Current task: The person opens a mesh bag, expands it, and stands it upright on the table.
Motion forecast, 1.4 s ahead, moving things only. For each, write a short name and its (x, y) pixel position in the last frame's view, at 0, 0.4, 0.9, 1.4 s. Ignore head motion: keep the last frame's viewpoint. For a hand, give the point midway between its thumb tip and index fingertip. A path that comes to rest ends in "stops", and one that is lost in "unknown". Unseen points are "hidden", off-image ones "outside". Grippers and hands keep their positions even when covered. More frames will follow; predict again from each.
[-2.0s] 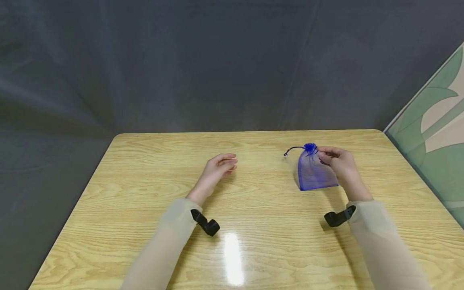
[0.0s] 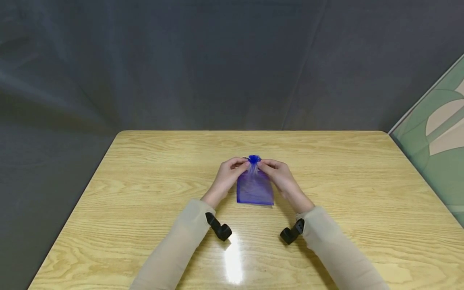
left hand: (254, 161) (253, 161) (249, 161) (245, 161)

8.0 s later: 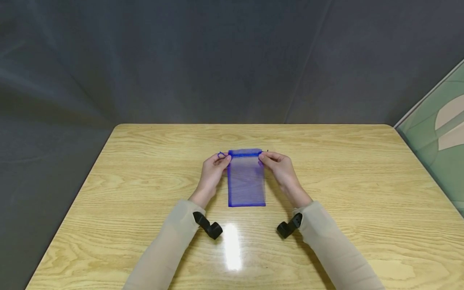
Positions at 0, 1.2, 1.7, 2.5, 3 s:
blue mesh drawstring bag: (246, 178) (246, 175) (250, 175) (244, 168) (247, 162)
left hand: (235, 157) (234, 157) (241, 165) (237, 163) (241, 172)
right hand: (265, 155) (267, 155) (268, 153) (258, 170) (262, 164)

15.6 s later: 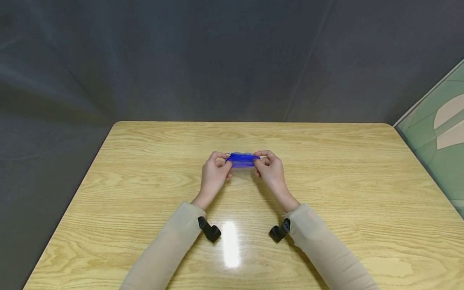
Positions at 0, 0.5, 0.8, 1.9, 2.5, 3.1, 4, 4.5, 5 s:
blue mesh drawstring bag: (242, 160) (239, 152) (242, 155) (242, 156) (239, 153) (242, 150) (240, 151) (241, 154) (240, 150)

